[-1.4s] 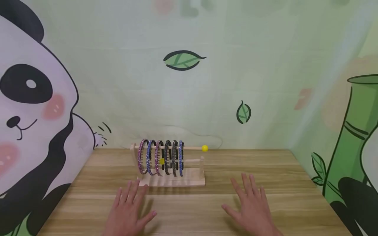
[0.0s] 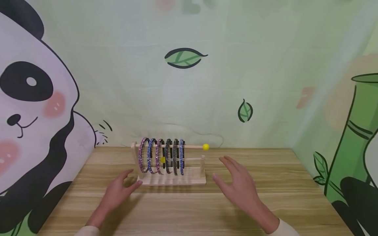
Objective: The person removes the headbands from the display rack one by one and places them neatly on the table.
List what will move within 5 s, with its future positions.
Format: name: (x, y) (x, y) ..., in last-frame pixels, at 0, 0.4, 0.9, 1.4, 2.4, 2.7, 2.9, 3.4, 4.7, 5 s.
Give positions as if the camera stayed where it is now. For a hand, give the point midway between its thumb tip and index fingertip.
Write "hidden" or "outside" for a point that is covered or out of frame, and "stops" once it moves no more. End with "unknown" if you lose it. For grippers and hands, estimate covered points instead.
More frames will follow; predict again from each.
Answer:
blue rhinestone headband: (182, 157) (182, 157) (182, 157) (182, 157) (182, 157) (182, 156) (183, 156) (185, 152) (200, 142) (205, 141)
right hand: (212, 162) (206, 156) (199, 152) (186, 150) (180, 151) (179, 152) (180, 152) (183, 149) (199, 140) (204, 138)

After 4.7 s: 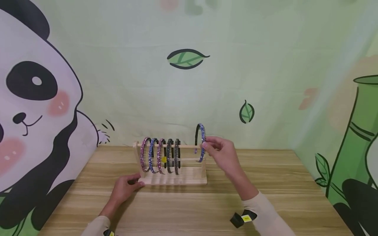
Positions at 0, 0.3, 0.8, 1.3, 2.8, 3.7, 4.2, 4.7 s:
blue rhinestone headband: (201, 142) (206, 141) (220, 140) (236, 142) (280, 154) (293, 164) (294, 168) (291, 170)
right hand: (200, 140) (205, 138) (215, 137) (228, 137) (261, 143) (273, 153) (273, 156) (269, 159)

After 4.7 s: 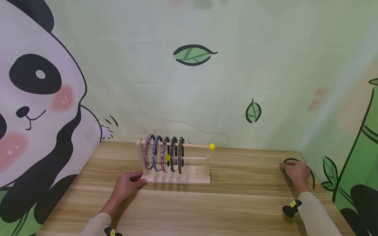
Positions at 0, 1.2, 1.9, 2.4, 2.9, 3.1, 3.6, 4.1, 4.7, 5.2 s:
right hand: (274, 160) (275, 158) (267, 147) (255, 144) (233, 148) (222, 153) (199, 155) (183, 155) (177, 151) (178, 151)

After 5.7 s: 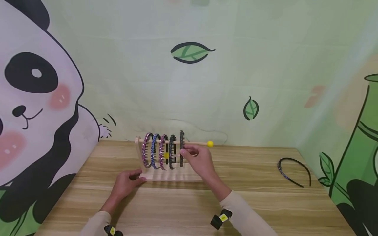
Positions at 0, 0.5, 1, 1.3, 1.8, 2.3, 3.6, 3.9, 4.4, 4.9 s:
dark gray toothed headband: (182, 148) (184, 144) (190, 140) (195, 138) (206, 136) (222, 137) (259, 151) (260, 153) (260, 159) (261, 162)
right hand: (180, 147) (182, 143) (187, 138) (193, 136) (203, 135) (214, 134) (242, 141) (243, 143) (241, 148) (242, 150)

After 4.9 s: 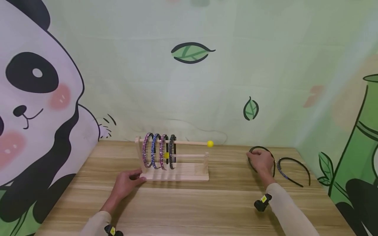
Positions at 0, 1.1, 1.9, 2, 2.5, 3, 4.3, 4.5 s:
right hand: (242, 151) (242, 155) (245, 150) (245, 150) (245, 145) (241, 141) (200, 148) (191, 149)

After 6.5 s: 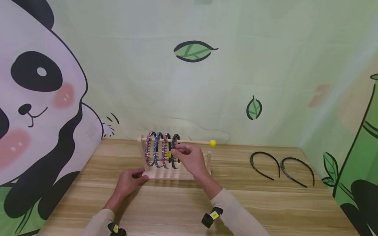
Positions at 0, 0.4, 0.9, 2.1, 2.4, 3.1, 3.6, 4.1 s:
black beaded toothed headband: (175, 151) (175, 150) (177, 146) (191, 139) (198, 137) (212, 136) (228, 139) (235, 145)
right hand: (172, 146) (173, 146) (176, 143) (189, 136) (195, 134) (207, 133) (216, 135) (221, 137)

